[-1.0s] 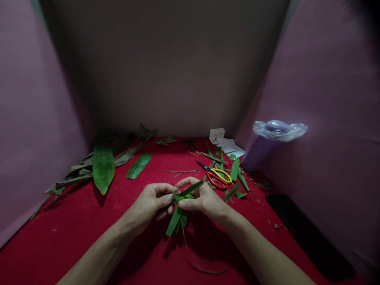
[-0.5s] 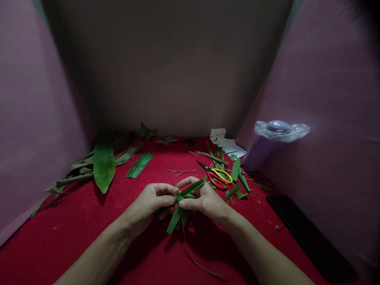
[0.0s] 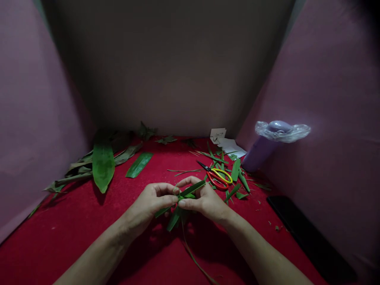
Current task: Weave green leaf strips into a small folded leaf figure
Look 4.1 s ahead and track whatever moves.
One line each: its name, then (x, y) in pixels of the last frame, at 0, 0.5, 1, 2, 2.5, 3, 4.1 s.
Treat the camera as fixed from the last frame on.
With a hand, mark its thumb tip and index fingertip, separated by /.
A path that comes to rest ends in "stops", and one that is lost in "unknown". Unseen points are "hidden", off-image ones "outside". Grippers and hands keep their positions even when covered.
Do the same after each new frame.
woven green leaf figure: (179, 201) (179, 201) (178, 197) (174, 196) stops
left hand: (180, 199)/(180, 195) (181, 200)/(181, 197) (181, 192)/(178, 193) (176, 191)/(175, 181) (176, 191)/(173, 181) (176, 189)/(172, 190) (177, 190)/(171, 195)
right hand: (179, 205)/(182, 187) (178, 205)/(180, 186) (183, 188)/(184, 193) (187, 193)/(178, 187) (176, 198)/(179, 198) (179, 191)/(180, 195) (179, 191)/(180, 194)

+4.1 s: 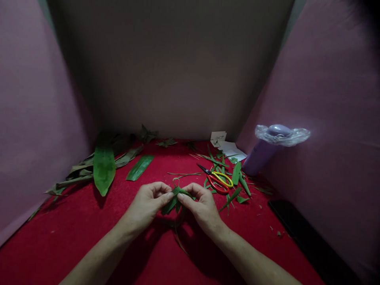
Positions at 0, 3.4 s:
left hand: (177, 194)/(172, 198) (174, 186)/(173, 195)
right hand: (179, 195)/(181, 198) (199, 238)/(192, 241)

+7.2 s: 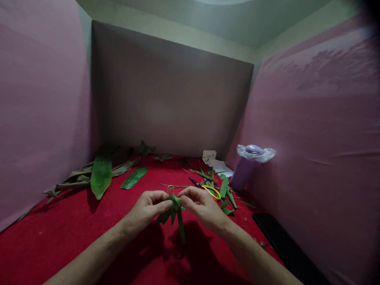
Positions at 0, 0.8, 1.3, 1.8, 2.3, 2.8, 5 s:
woven green leaf figure: (175, 205) (173, 212) (173, 205) (170, 201) (172, 210) (179, 216) (179, 205)
left hand: (175, 202)/(171, 211) (176, 211)/(173, 213) (173, 202)/(171, 203) (171, 199)/(170, 199) (173, 209)/(171, 211) (174, 217)/(185, 217) unknown
right hand: (179, 198)/(178, 203) (175, 206)/(176, 211) (195, 213)/(190, 214) (186, 219)/(184, 211) (193, 215)/(188, 218) (192, 199)/(178, 206) (195, 217)/(188, 212)

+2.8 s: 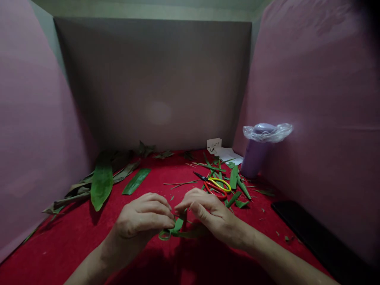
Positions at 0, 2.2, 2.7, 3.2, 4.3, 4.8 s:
woven green leaf figure: (176, 227) (174, 214) stops
right hand: (190, 203)/(176, 213) (195, 227)/(185, 222) (198, 232)/(185, 229) (195, 226)/(189, 226) (194, 232)/(183, 231) (192, 236)/(181, 230)

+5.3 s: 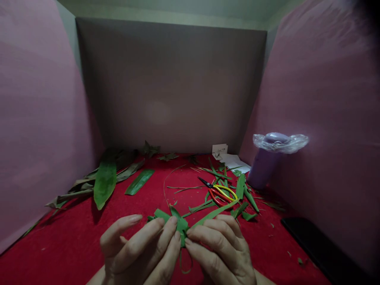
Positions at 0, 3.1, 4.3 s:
woven green leaf figure: (180, 224) (173, 212) (181, 220)
right hand: (204, 251)/(189, 247) (201, 226)/(191, 247) (193, 222)/(188, 227)

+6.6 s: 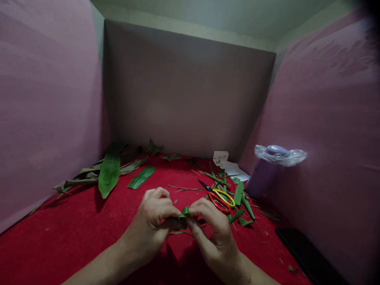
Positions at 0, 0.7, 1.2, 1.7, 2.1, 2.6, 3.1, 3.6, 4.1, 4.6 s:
woven green leaf figure: (185, 215) (185, 222) (183, 222) (183, 221) (180, 222) (175, 224) (179, 220) (179, 218) (181, 215) (185, 215)
left hand: (182, 219)/(184, 226) (184, 224)/(183, 233) (181, 222)/(180, 232) (177, 222)/(179, 230) (176, 220)/(179, 232) (176, 221)/(174, 233) (176, 221)/(176, 231) (179, 216)/(180, 227) (182, 215)/(183, 223) (181, 213)/(184, 220)
right hand: (191, 221)/(187, 223) (193, 221)/(186, 213) (191, 224)/(185, 213) (189, 224)/(186, 214) (189, 224)/(184, 221) (194, 232)/(177, 223) (186, 231)/(176, 226) (197, 232)/(185, 226) (195, 221)/(191, 223) (197, 224)/(193, 225)

